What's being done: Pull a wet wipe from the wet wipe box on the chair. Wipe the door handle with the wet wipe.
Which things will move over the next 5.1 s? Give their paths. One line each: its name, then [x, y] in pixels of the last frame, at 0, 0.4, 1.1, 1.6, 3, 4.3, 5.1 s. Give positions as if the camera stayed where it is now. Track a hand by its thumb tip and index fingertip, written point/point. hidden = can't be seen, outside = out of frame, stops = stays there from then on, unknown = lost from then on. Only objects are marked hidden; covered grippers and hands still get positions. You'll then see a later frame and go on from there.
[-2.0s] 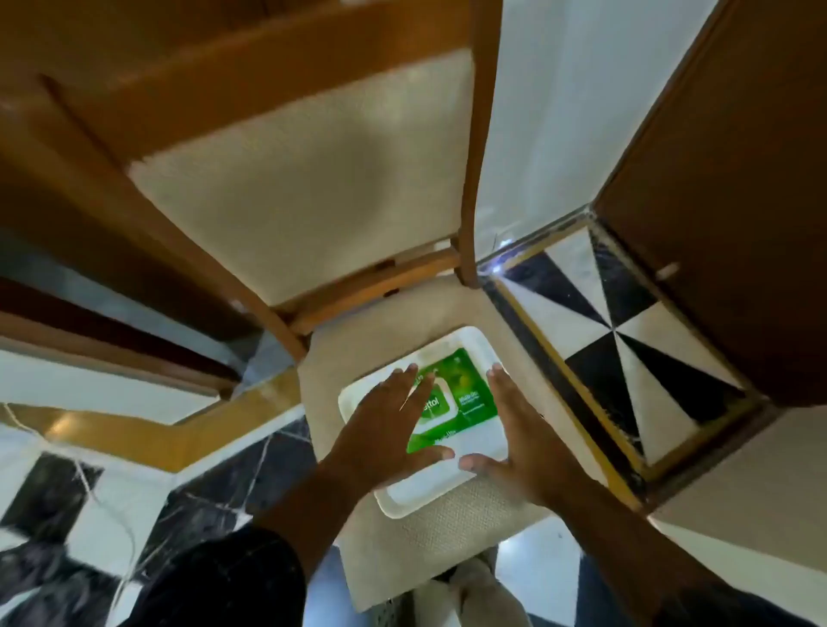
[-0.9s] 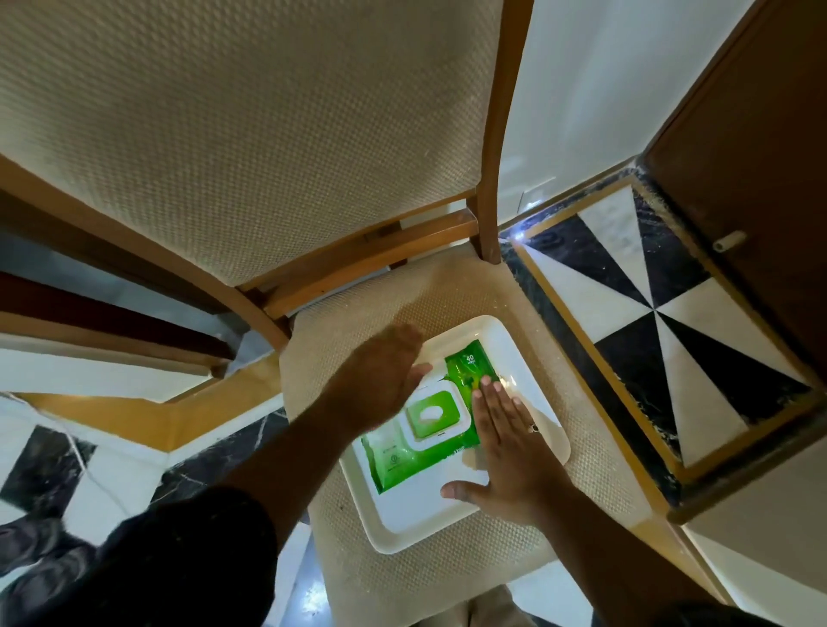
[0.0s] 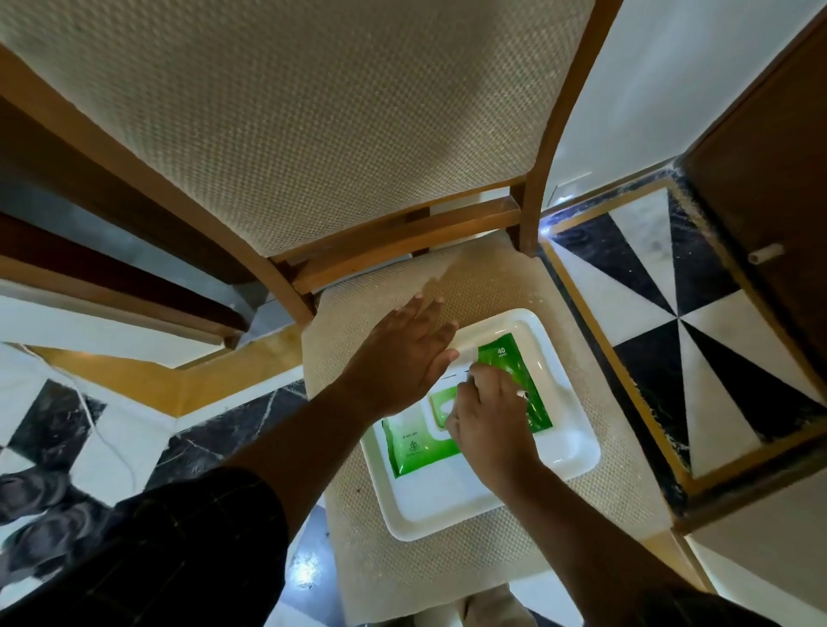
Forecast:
green wet wipe pack with white flip lid: [448, 408] [452, 403] [470, 420] [465, 413] [467, 435] hidden hidden
white wet wipe: hidden [470, 394] [486, 409] [535, 395] [687, 432] hidden hidden
left hand: [449, 351]/[449, 322] [450, 349]/[451, 320] [465, 382]/[464, 336] [463, 378]/[465, 346] [689, 473]/[618, 401] unknown
right hand: [464, 407]/[474, 402] [507, 378]/[504, 380] [480, 421]/[492, 395] [572, 378]/[583, 375] [685, 442]/[707, 464] unknown

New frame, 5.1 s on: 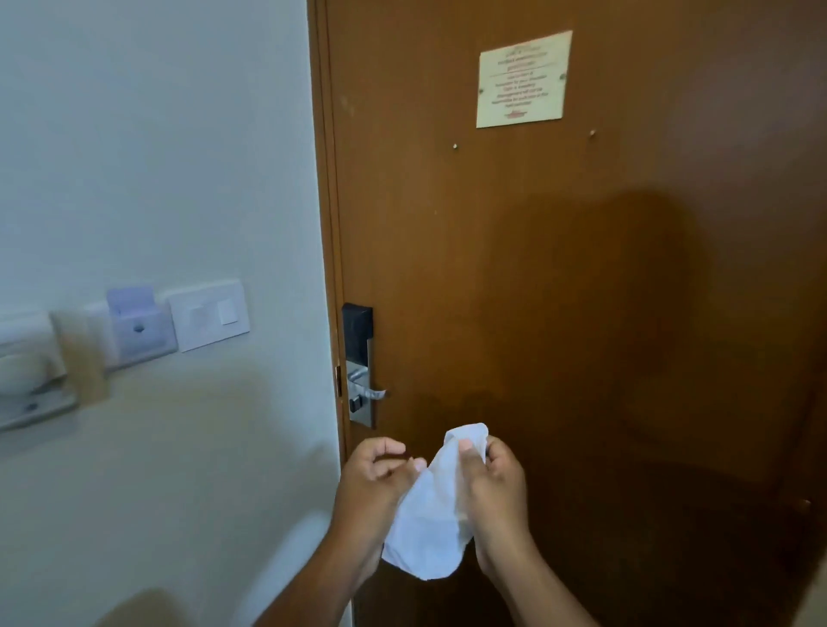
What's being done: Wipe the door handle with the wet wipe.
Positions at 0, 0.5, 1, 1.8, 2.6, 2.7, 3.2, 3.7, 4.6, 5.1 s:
white wet wipe: [433, 509] [372, 381] [360, 391] [373, 409] [381, 404] [383, 396] [369, 376] [359, 394] [392, 397] [374, 388]
left hand: [421, 456]/[405, 451] [346, 368]/[355, 358] [349, 379]/[351, 374] [392, 296]/[373, 255] stops
right hand: [468, 436]/[458, 440] [398, 345]/[402, 342] [367, 389]/[375, 377] [370, 395]/[382, 400] [388, 404]/[384, 388] [388, 403]/[380, 378] [338, 383]/[341, 375] [369, 400]/[358, 378] [396, 397]/[384, 378] [381, 407]/[378, 382]

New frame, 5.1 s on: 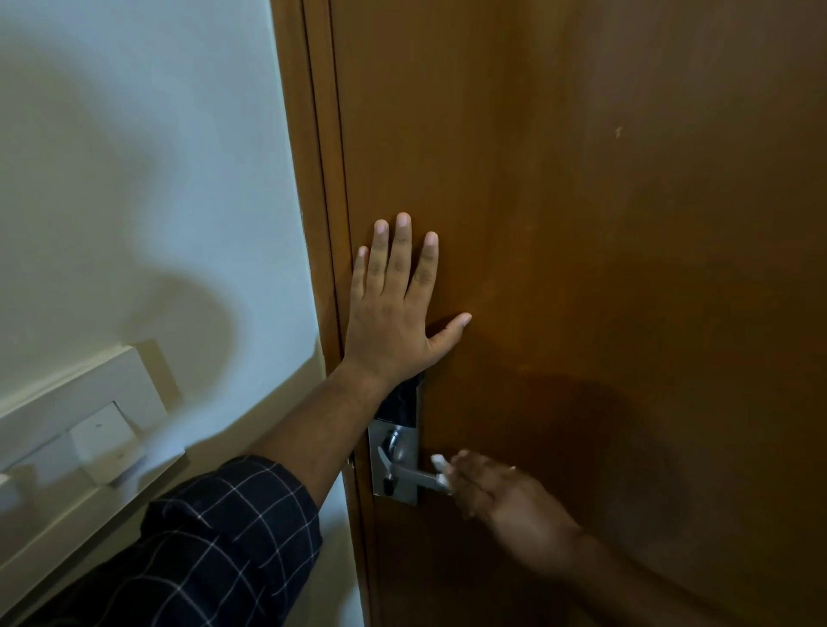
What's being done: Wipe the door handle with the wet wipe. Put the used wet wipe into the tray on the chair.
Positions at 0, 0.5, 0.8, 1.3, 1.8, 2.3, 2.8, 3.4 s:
white wet wipe: [443, 472] [376, 479] [426, 493] [484, 462] outside outside hidden hidden
left hand: [464, 307]/[427, 232] [464, 309]/[428, 233] [463, 310]/[427, 232] [447, 354]/[414, 284] outside outside unknown
right hand: [467, 510]/[448, 461] [389, 457]/[393, 451] [428, 471]/[415, 470] [507, 493]/[485, 459] outside outside unknown

